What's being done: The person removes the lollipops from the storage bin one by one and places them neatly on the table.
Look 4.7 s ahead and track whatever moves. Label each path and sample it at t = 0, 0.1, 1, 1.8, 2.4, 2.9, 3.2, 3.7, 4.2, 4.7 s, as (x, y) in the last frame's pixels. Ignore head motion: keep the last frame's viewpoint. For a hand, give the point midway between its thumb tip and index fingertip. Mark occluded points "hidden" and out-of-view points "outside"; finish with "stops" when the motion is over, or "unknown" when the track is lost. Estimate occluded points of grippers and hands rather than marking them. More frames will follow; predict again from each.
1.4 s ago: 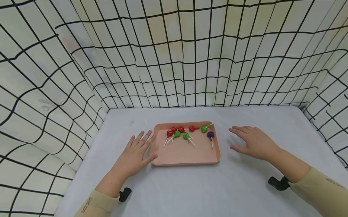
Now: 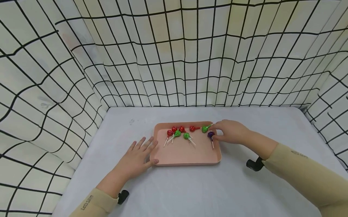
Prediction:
purple lollipop: (211, 136) (211, 136) (211, 136) (210, 136) (210, 132) (222, 126) (228, 125) (227, 134) (225, 136) (225, 137)
right hand: (203, 136) (203, 136) (202, 137) (201, 137) (202, 133) (214, 127) (220, 126) (218, 134) (217, 136) (218, 133)

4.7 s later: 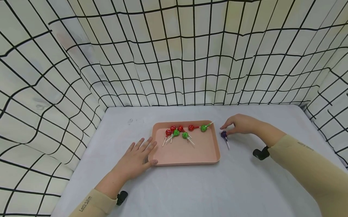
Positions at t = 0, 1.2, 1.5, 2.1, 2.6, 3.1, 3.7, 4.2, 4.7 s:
green lollipop: (204, 128) (204, 128) (203, 128) (204, 129) (201, 131) (198, 136) stops
right hand: (216, 132) (198, 128) (197, 130) (198, 130) (195, 132) (192, 136) (189, 133) (189, 137) (189, 138)

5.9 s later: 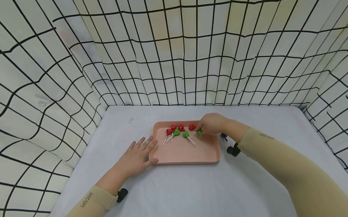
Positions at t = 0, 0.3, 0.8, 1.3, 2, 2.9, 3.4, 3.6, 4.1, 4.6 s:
green lollipop: (199, 131) (202, 129) (216, 123) (232, 123) (233, 131) (233, 133) (233, 134) stops
right hand: (191, 132) (193, 130) (208, 124) (223, 124) (223, 132) (225, 130) (224, 133) stops

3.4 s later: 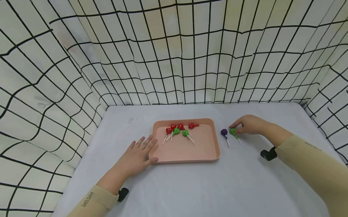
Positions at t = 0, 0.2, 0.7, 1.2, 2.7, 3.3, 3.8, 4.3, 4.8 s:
right hand: (224, 131) (224, 131) (223, 131) (222, 132) (202, 124) (187, 127) (180, 131) (177, 134) (178, 136)

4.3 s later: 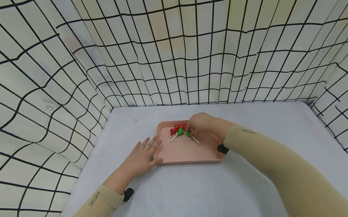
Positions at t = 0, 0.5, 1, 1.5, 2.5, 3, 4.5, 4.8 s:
green lollipop: (189, 134) (190, 135) (191, 137) (192, 137) (207, 122) (226, 123) (241, 131) (241, 131)
right hand: (181, 135) (182, 137) (184, 141) (184, 139) (198, 123) (218, 124) (231, 131) (231, 130)

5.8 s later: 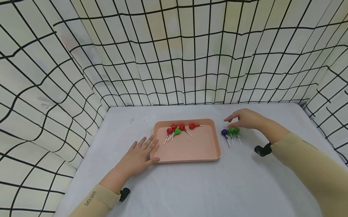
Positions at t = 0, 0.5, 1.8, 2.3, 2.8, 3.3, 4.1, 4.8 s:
green lollipop: (177, 131) (177, 131) (177, 131) (177, 132) (178, 134) (179, 138) stops
right hand: (219, 125) (203, 123) (171, 131) (170, 134) (171, 136) stops

